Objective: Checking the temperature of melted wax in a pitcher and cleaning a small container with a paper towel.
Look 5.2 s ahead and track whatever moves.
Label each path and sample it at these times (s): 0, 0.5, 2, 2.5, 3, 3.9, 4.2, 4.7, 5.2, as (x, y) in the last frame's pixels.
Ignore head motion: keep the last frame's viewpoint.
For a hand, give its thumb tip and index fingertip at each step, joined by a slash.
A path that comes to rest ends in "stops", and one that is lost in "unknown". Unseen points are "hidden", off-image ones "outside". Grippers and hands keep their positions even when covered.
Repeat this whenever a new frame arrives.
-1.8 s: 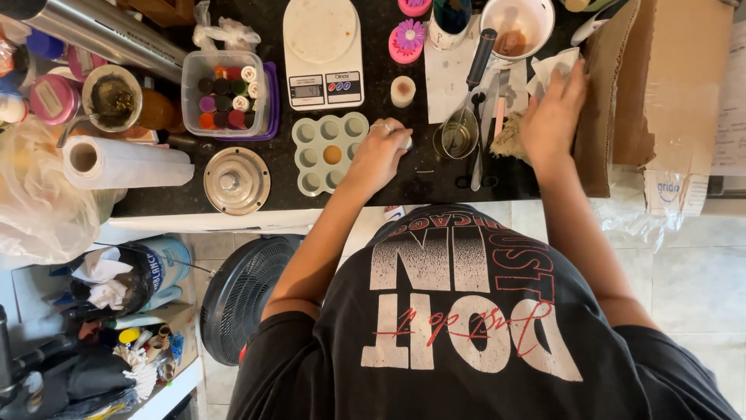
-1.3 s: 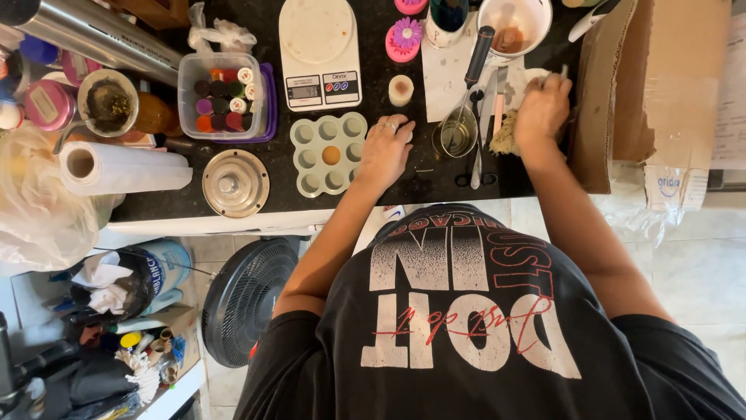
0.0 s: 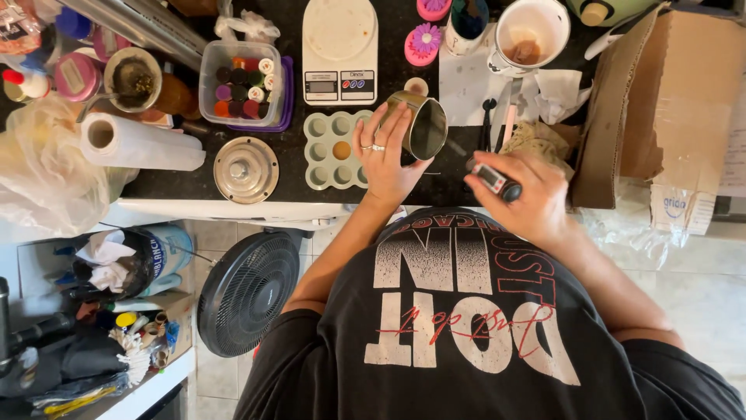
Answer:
metal pitcher: (416, 125) (401, 123) (402, 120) (405, 121) (416, 125) (417, 126) (414, 125) (408, 119) (407, 116)
digital probe thermometer: (490, 177) (464, 185) (470, 172) (474, 165) (478, 167) (483, 155) (480, 155) (473, 159) (470, 160)
left hand: (433, 137)/(408, 111) (418, 130)/(391, 110) (418, 130)/(391, 108) (420, 131)/(394, 109) (419, 143)/(408, 105) (412, 153)/(416, 104) (414, 144)/(408, 105) (423, 127)/(401, 103) (424, 124)/(398, 102)
right hand: (475, 175)/(475, 152) (450, 184)/(445, 162) (453, 173)/(455, 153) (455, 163)/(458, 143) (461, 166)/(462, 148) (462, 152)/(465, 138) (463, 152)/(467, 136) (455, 155)/(458, 139) (454, 157)/(457, 140)

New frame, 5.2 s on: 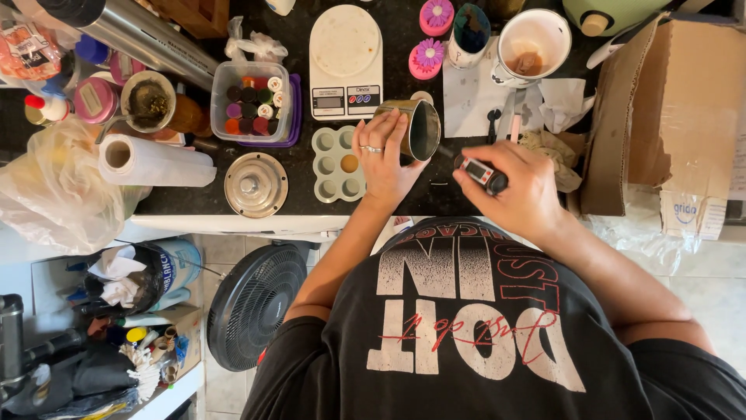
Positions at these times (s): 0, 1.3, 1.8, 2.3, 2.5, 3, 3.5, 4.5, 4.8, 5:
digital probe thermometer: (478, 171) (488, 172) (471, 184) (469, 189) (478, 182) (497, 164) (497, 164) (490, 163) stops
right hand: (462, 169)/(464, 152) (464, 170)/(471, 154) (451, 179)/(452, 163) (449, 185)/(452, 169) (461, 176)/(462, 159) (475, 165)/(479, 146) (472, 165)/(477, 147) (465, 165)/(469, 150) (471, 160)/(474, 142) (469, 161)/(472, 144)

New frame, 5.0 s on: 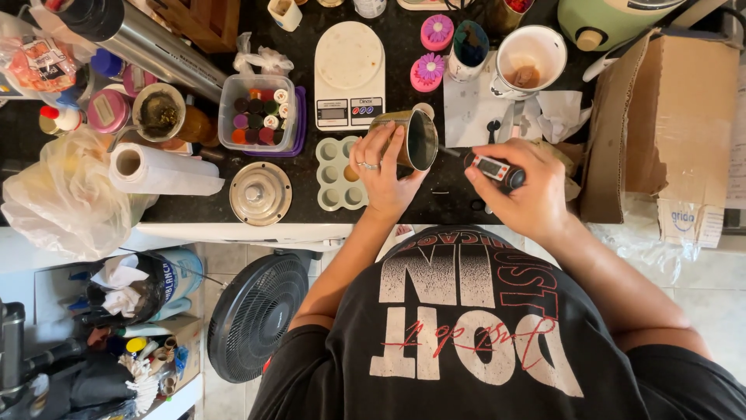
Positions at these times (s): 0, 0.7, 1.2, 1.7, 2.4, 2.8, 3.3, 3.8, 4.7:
metal pitcher: (413, 139) (417, 147) (398, 131) (390, 138) (432, 140) (418, 127) (406, 123) (402, 129) (403, 138)
digital probe thermometer: (492, 169) (514, 185) (488, 158) (473, 161) (536, 152) (516, 149) (493, 146) (493, 162) (491, 163)
left hand: (425, 147)/(401, 128) (430, 160)/(403, 133) (414, 145)/(384, 116) (407, 155)/(374, 124) (453, 150)/(416, 127) (436, 142)/(401, 111) (419, 139)/(388, 109) (418, 142)/(383, 115) (421, 151)/(386, 124)
right hand: (470, 169)/(473, 153) (491, 190)/(493, 170) (465, 163)/(466, 145) (450, 164)/(451, 146) (508, 160)/(508, 142) (490, 156)/(492, 138) (470, 152)/(471, 133) (469, 167)/(470, 149) (469, 166)/(470, 148)

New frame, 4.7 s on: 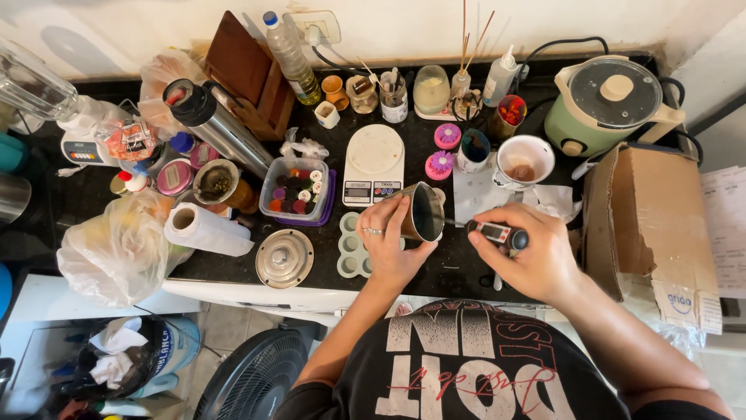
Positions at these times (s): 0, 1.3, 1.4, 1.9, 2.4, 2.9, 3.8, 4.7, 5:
right hand: (476, 234)/(477, 219) (477, 233)/(478, 216) (476, 243)/(476, 230) (477, 241)/(478, 226) (477, 231)/(476, 216) (477, 240)/(477, 224) (480, 246)/(479, 232) (479, 250)/(480, 237) (478, 238)/(477, 227)

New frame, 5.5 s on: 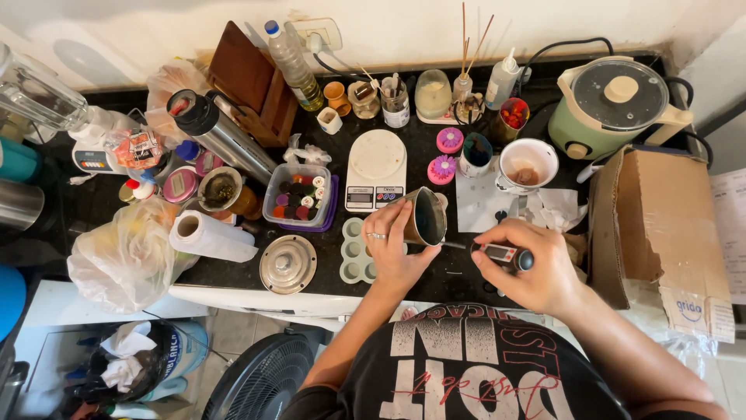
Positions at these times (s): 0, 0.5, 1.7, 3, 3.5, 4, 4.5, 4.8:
metal pitcher: (423, 217) (423, 217) (424, 215) (408, 210) (394, 206) (390, 204) (405, 207) (407, 206)
digital probe thermometer: (499, 253) (501, 243) (503, 249) (469, 248) (448, 235) (465, 252) (463, 259) (471, 254)
left hand: (438, 229)/(409, 204) (438, 229)/(409, 203) (440, 226)/(409, 201) (422, 219)/(394, 198) (407, 216)/(382, 193) (402, 217)/(372, 190) (416, 215)/(394, 198) (415, 215)/(394, 198)
right hand: (479, 255)/(480, 243) (480, 243)/(481, 231) (479, 251)/(482, 238) (451, 251)/(449, 234) (432, 239)/(434, 223) (444, 248)/(445, 227) (448, 251)/(444, 236) (454, 249)/(452, 233)

